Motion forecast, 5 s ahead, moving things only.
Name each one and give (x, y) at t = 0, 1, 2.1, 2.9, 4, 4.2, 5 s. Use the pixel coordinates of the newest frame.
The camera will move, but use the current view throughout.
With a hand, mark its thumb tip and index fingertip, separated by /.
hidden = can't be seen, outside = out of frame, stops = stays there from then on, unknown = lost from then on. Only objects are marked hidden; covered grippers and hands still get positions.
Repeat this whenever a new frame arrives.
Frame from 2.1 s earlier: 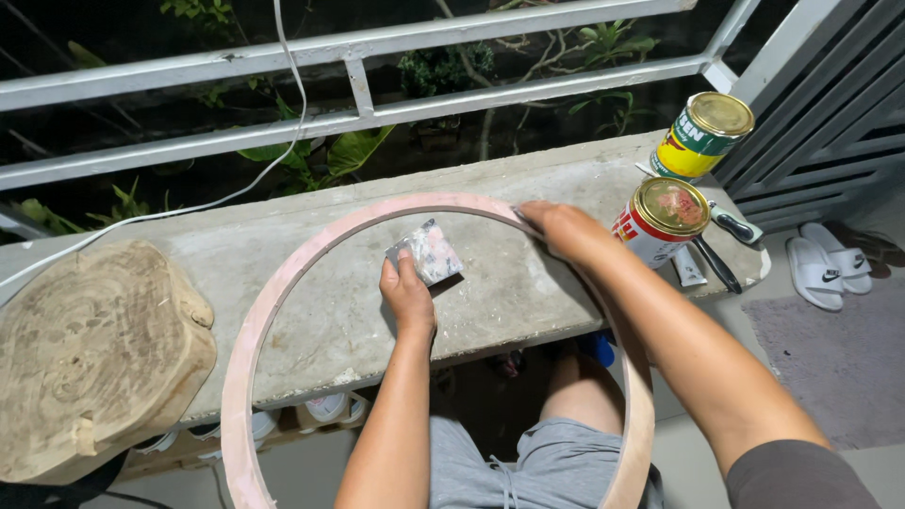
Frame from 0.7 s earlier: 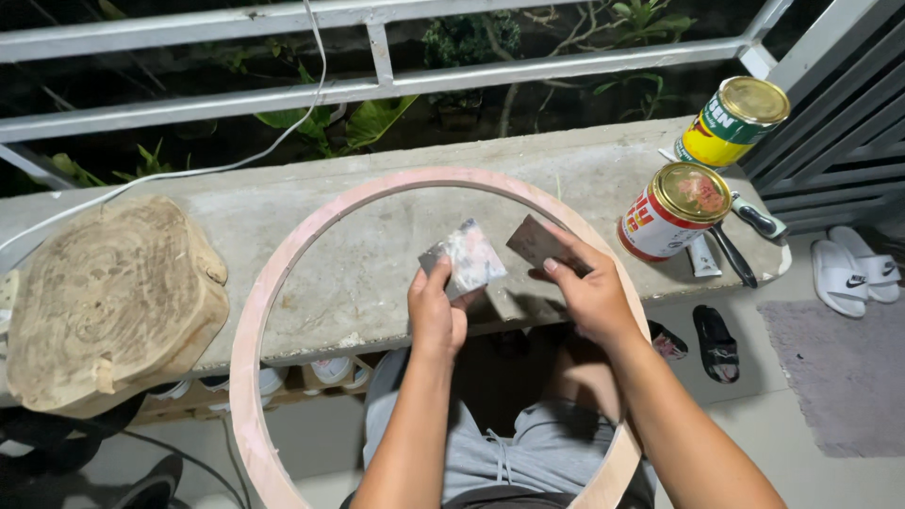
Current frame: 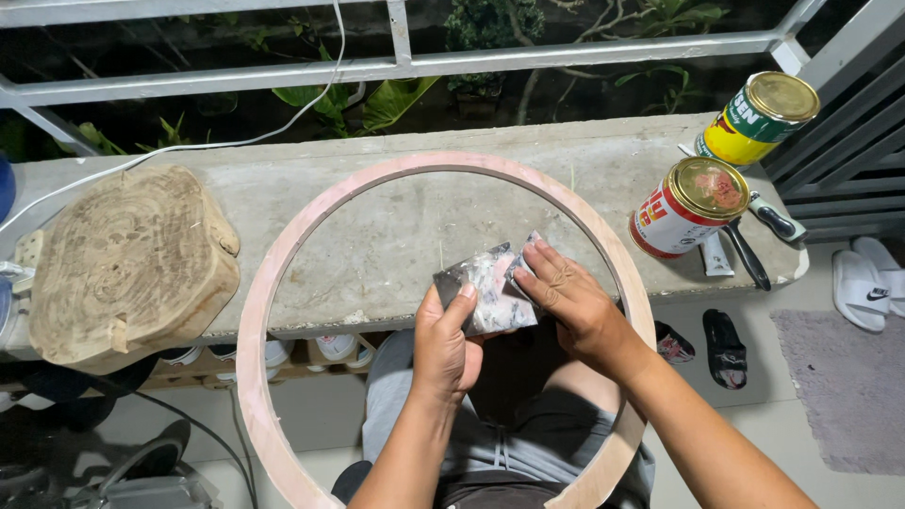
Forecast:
putty-stained metal scraper blade: (484, 291) (492, 325) (465, 307) (464, 318) (436, 301) (440, 308) (374, 274)
putty-stained metal scraper blade: (527, 266) (554, 313) (565, 279) (544, 285) (518, 338) (524, 317) (409, 202)
left hand: (473, 282)/(468, 268) (484, 312)/(481, 296) (449, 296)/(456, 296) (444, 304)/(453, 300) (416, 287)/(419, 282) (426, 291)/(426, 286) (359, 261)/(366, 256)
right hand: (545, 292)/(509, 275) (549, 268)/(559, 246) (569, 275)/(573, 267) (544, 273)/(541, 262) (505, 317)/(490, 317) (518, 295)/(506, 297) (411, 197)/(423, 179)

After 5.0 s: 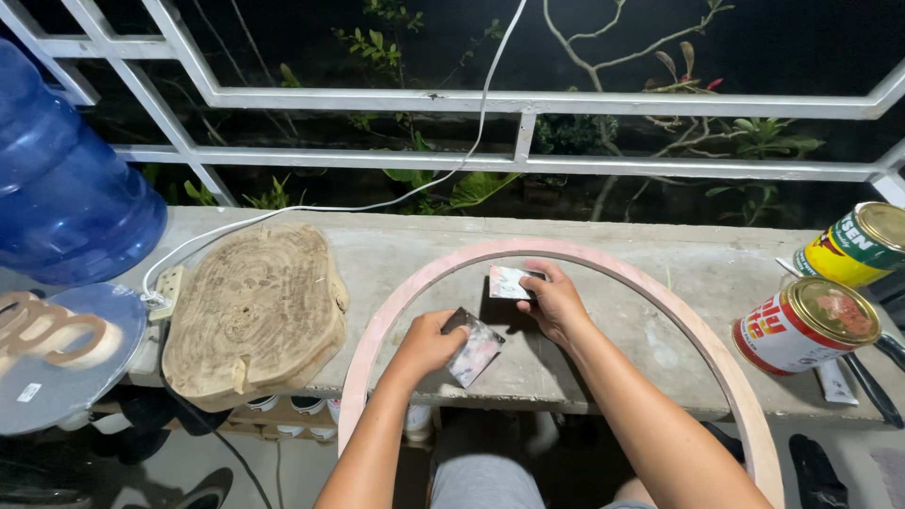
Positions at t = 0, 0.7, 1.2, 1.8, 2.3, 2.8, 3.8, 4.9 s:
putty-stained metal scraper blade: (472, 348) (465, 345) (454, 326) (450, 312) stops
putty-stained metal scraper blade: (513, 283) (497, 281) (497, 274) (493, 270) (487, 261) (488, 257) (490, 257) (482, 261)
left hand: (461, 334)/(465, 329) (460, 327)/(465, 322) (457, 313)/(456, 308) (454, 292)/(454, 285) (459, 294)/(458, 285) (454, 302)/(456, 295) (453, 299)/(453, 290) (455, 300)/(452, 287)
right hand: (519, 279)/(527, 263) (507, 301)/(500, 265) (515, 279)/(499, 264) (518, 281)/(499, 265) (500, 271)/(502, 264) (500, 267)/(506, 266) (501, 268)/(505, 264) (494, 272)/(497, 270)

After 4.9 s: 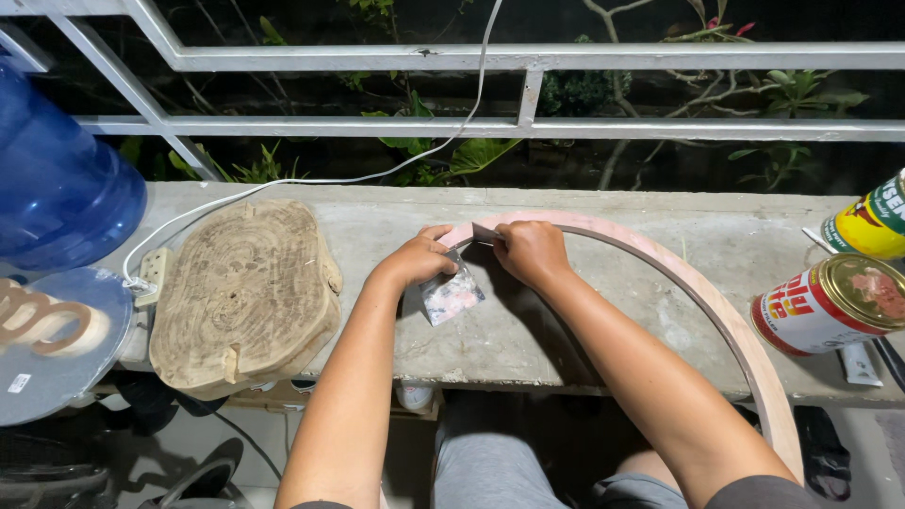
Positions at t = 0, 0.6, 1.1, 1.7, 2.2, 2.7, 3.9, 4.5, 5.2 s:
putty-stained metal scraper blade: (451, 291) (449, 289) (449, 291) (448, 289) (477, 265) (594, 372) (619, 383) (635, 390) (665, 425)
putty-stained metal scraper blade: (486, 235) (495, 232) (502, 240) (542, 237) (639, 299) (675, 374) (706, 433) (710, 422) (717, 397)
left hand: (458, 278)/(456, 263) (457, 280)/(456, 267) (457, 276)/(459, 266) (457, 275)/(457, 262) (471, 245)/(473, 239) (587, 362)/(577, 349) (620, 372)/(614, 365) (626, 378)/(621, 366) (660, 407)/(658, 394)
right hand: (499, 246)/(503, 244) (506, 243)/(512, 242) (511, 257)/(518, 253) (544, 254)/(556, 252) (625, 305)/(633, 291) (678, 363)/(671, 327) (714, 450)/(718, 454) (706, 433)/(693, 411) (715, 358)/(689, 370)

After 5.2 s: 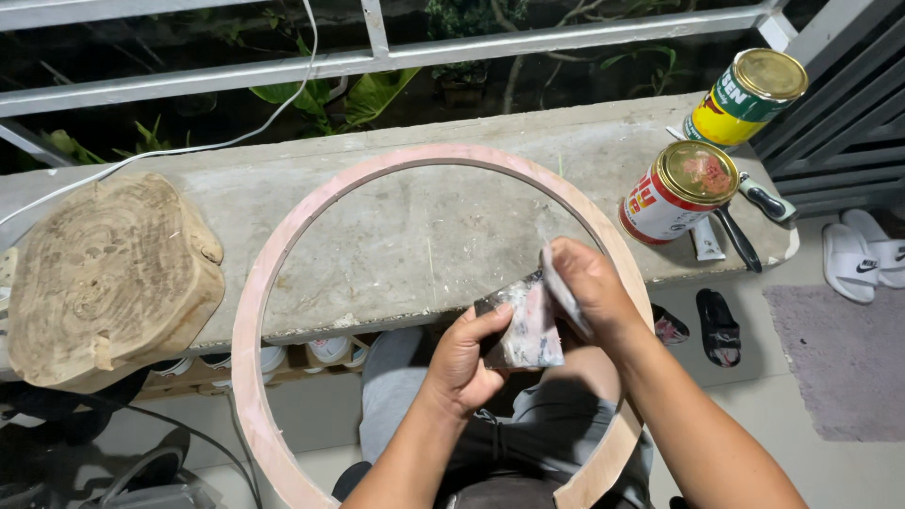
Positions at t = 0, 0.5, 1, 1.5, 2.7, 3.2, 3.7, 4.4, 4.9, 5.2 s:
putty-stained metal scraper blade: (522, 324) (504, 312) (444, 258) (441, 239) (430, 248) (433, 253) (436, 257) (455, 269) (482, 257) (467, 243)
putty-stained metal scraper blade: (561, 290) (567, 261) (556, 239) (519, 266) (482, 270) (481, 261) (478, 255) (565, 197) (527, 212) (513, 239)
left hand: (516, 308)/(516, 297) (500, 297)/(496, 285) (430, 249)/(423, 242) (422, 234)/(423, 225) (421, 240)/(418, 234) (432, 248)/(431, 239) (438, 253)/(439, 242) (451, 263)/(452, 254) (472, 271)/(487, 252) (460, 248)/(472, 233)
right hand: (555, 255)/(540, 271) (561, 225)/(564, 231) (561, 250)/(571, 220) (531, 289)/(505, 286) (505, 285)/(458, 270) (509, 280)/(457, 260) (500, 271)/(455, 255) (564, 204)/(565, 163) (529, 174)/(538, 187) (497, 211)/(521, 211)

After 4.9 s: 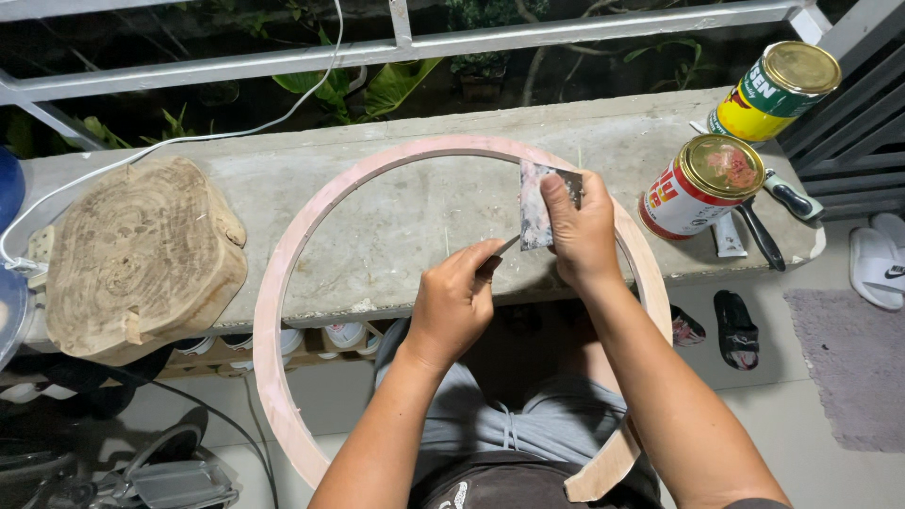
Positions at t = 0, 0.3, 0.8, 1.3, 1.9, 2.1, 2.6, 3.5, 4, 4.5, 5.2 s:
putty-stained metal scraper blade: (501, 249) (486, 234) (482, 187) (461, 178) (466, 190) (457, 193) (484, 186) (496, 184) (460, 179) (418, 204) (428, 234)
putty-stained metal scraper blade: (547, 205) (532, 232) (578, 222) (527, 211) (561, 72) (567, 84) (596, 92) (579, 114) (530, 214) (517, 254) (530, 190)
left hand: (490, 262)/(506, 244) (479, 239)/(492, 224) (467, 202)/(477, 197) (475, 203)/(479, 208) (472, 211)/(475, 215) (465, 214)/(469, 215) (468, 194)/(477, 190) (482, 196)/(488, 185) (449, 193)/(454, 192) (408, 196)/(403, 192) (410, 228)/(406, 218)
right hand: (550, 166)/(559, 180) (517, 204)/(541, 204) (579, 221)/(585, 199) (554, 218)/(522, 213) (570, 78)/(559, 67) (586, 95)/(575, 89) (607, 111)/(601, 85) (586, 99)/(590, 96) (537, 207)/(538, 190) (517, 243)/(504, 224) (543, 195)/(552, 179)

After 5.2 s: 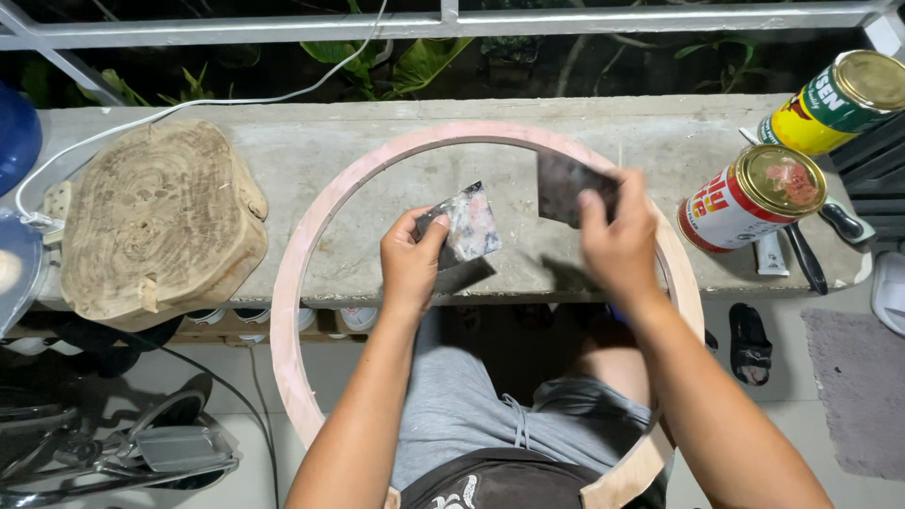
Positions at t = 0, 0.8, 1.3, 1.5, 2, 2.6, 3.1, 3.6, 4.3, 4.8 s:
putty-stained metal scraper blade: (460, 226) (483, 201) (466, 216) (450, 222) (473, 223) (469, 253) (437, 229) (451, 219) (453, 219) (479, 274)
putty-stained metal scraper blade: (575, 191) (519, 231) (573, 175) (520, 234) (477, 275) (500, 222) (458, 276) (454, 266) (458, 265) (551, 223)
left hand: (442, 218)/(438, 207) (480, 248)/(492, 224) (458, 230)/(464, 211) (420, 214)/(440, 216) (481, 246)/(480, 262) (475, 246)/(493, 254) (473, 241)/(467, 256) (485, 233)/(494, 247) (470, 245)/(481, 257) (482, 245)/(487, 263)
right hand: (589, 196)/(601, 180) (553, 247)/(518, 229) (599, 210)/(575, 174) (547, 266)/(523, 231) (502, 298)/(471, 281) (537, 244)/(493, 215) (483, 300)/(448, 277) (478, 296)/(448, 276) (496, 285)/(458, 276) (563, 199)/(563, 177)

